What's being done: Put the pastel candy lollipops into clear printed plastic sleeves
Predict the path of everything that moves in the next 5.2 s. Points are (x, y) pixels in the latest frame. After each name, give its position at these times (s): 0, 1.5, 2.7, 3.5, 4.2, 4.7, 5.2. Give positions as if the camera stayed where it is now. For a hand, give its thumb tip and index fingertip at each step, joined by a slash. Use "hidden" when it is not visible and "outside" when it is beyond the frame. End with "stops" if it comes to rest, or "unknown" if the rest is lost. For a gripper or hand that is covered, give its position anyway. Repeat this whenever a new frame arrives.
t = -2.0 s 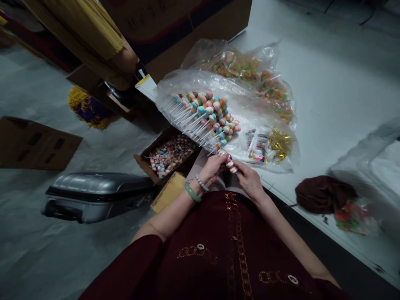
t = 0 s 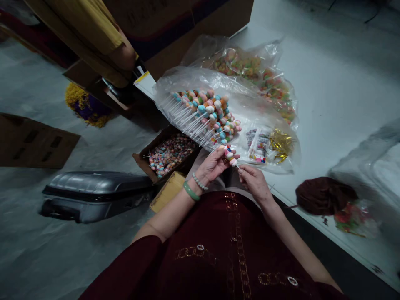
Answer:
left hand: (226, 147)/(229, 147) (228, 150)/(231, 153) (227, 147)/(230, 152) (231, 152)/(230, 150) (228, 147)/(227, 147) (226, 146)/(223, 143) (229, 153)/(233, 155)
right hand: (239, 169)/(235, 171) (236, 168)/(231, 167) (234, 163)/(233, 164) (234, 168)/(234, 169) (233, 172)/(234, 173) (234, 165)/(236, 172) (233, 163)/(235, 170)

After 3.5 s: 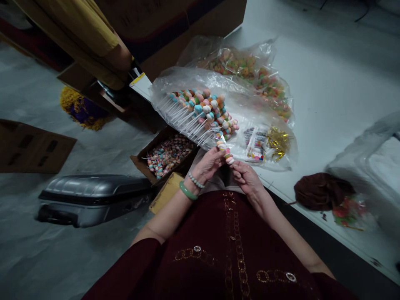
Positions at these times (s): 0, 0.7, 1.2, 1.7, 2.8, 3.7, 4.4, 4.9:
pastel candy lollipop: (226, 152) (225, 157) (226, 156) (227, 154) (227, 153) (222, 150) (220, 143) (220, 149)
left hand: (229, 150)/(228, 149) (226, 145)/(226, 146) (224, 144)/(221, 141) (228, 151)/(231, 153) (232, 152)/(234, 155) (230, 150)/(231, 155) (230, 152)/(229, 155) (238, 165)/(235, 170)
right hand: (232, 166)/(233, 167) (232, 170)/(233, 171) (232, 164)/(235, 170) (232, 161)/(233, 168) (233, 162)/(232, 165) (230, 165)/(229, 169) (232, 163)/(230, 166) (237, 163)/(234, 157)

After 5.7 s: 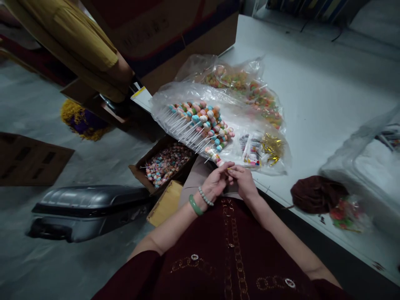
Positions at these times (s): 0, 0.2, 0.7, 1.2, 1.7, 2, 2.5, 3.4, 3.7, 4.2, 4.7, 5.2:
pastel candy lollipop: (214, 157) (220, 155) (236, 159) (235, 156) (237, 157) (243, 162) hidden hidden hidden hidden hidden hidden
clear printed plastic sleeve: (215, 157) (221, 156) (236, 159) (235, 156) (237, 157) (242, 163) hidden hidden hidden hidden hidden hidden
gold twist tie: hidden hidden hidden (234, 161) (229, 165) (230, 169) hidden hidden hidden hidden hidden hidden
pastel candy lollipop: hidden hidden hidden hidden hidden hidden hidden hidden (213, 133) (257, 150) (252, 151) (247, 151)
clear printed plastic sleeve: hidden hidden hidden hidden hidden hidden hidden hidden hidden (246, 144) (249, 145) (244, 156)
left hand: (230, 164)/(236, 163) (232, 168)/(235, 169) (234, 168)/(229, 175) (231, 163)/(226, 170) (232, 163)/(225, 171) (233, 172)/(228, 176) (226, 171)/(225, 175) (183, 172)/(187, 160) (178, 167)/(176, 160) (250, 158)/(248, 157) (246, 145)/(245, 147) (251, 157)/(245, 151)
right hand: (228, 168)/(226, 175) (230, 172)/(230, 174) (252, 156)/(248, 157) (241, 162)/(237, 162) (231, 168)/(229, 165) (228, 175)/(228, 166) (225, 171)/(228, 177) (213, 156)/(214, 159) (207, 134)/(210, 137) (256, 172)/(256, 168) unknown

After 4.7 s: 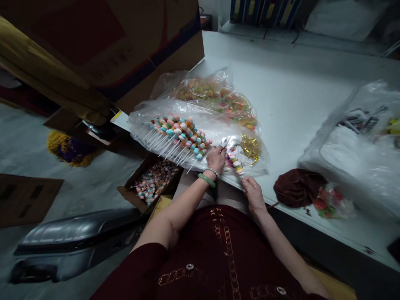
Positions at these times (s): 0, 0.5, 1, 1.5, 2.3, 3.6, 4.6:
pastel candy lollipop: (227, 155) (220, 157) (219, 155) (220, 151) (222, 170) (217, 167) (211, 172)
clear printed plastic sleeve: (226, 149) (216, 162) (215, 171) (215, 171) (209, 161) (208, 162) (205, 167)
left hand: (225, 149)/(225, 152) (225, 162)/(220, 157) (220, 165)/(217, 167) (219, 163)/(216, 167) (205, 156)/(204, 158) (212, 165)/(213, 163) (207, 154)/(211, 160)

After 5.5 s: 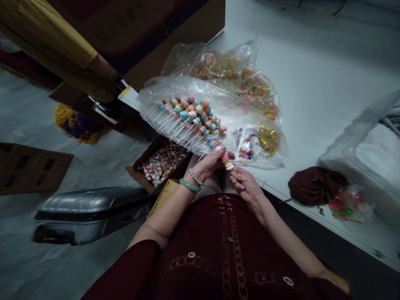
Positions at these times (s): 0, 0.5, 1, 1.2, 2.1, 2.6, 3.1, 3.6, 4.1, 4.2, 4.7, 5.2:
pastel candy lollipop: (226, 159) (225, 156) (225, 155) (226, 154) (225, 158) (224, 155) (224, 155) (223, 152) (226, 153) (226, 151) (223, 154) (222, 147)
clear printed plastic sleeve: (223, 154) (222, 150) (221, 150) (223, 150) (222, 154) (222, 152) (221, 152) (220, 149) (224, 151) (224, 149) (221, 152) (220, 145)
left hand: (227, 147)/(232, 156) (229, 149)/(228, 149) (232, 155)/(230, 163) (235, 160)/(234, 166) (228, 149)/(231, 154) (233, 154)/(237, 158) (227, 149)/(232, 156) (234, 153)/(235, 159) (231, 152)/(237, 156) (235, 155)/(238, 157) (228, 149)/(230, 149) (230, 150)/(232, 151)
right hand: (230, 174)/(233, 175) (230, 173)/(231, 173) (235, 171)/(231, 169) (236, 169)/(232, 169) (230, 168)/(230, 172) (234, 163)/(232, 167) (232, 165)/(231, 164) (232, 163)/(231, 164) (229, 163)/(232, 169) (229, 164)/(233, 170) (229, 163)/(233, 169) (230, 160)/(232, 169)

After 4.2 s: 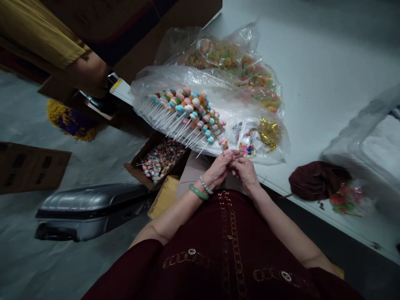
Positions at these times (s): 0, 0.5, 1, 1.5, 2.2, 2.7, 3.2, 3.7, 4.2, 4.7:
pastel candy lollipop: (225, 148) (222, 151) (221, 143) (222, 144) (220, 148) (224, 149) (223, 144) (226, 153) (230, 159) (225, 158)
clear printed plastic sleeve: (224, 145) (220, 148) (219, 141) (221, 143) (219, 147) (222, 147) (223, 144) (225, 152) (230, 159) (225, 158)
left hand: (234, 151)/(239, 154) (227, 145)/(229, 145) (230, 146)/(232, 147) (232, 149)/(235, 152) (230, 151)/(231, 157) (227, 144)/(232, 152) (235, 151)/(236, 158) (230, 147)/(231, 149) (245, 166)/(239, 162) (234, 157)/(233, 161)
right hand: (229, 160)/(233, 167) (229, 159)/(233, 165) (230, 157)/(231, 165) (231, 157)/(232, 165) (231, 160)/(228, 160) (231, 160)/(230, 165) (234, 155)/(238, 165) (233, 162)/(235, 168) (238, 164)/(234, 167) (233, 166)/(234, 164)

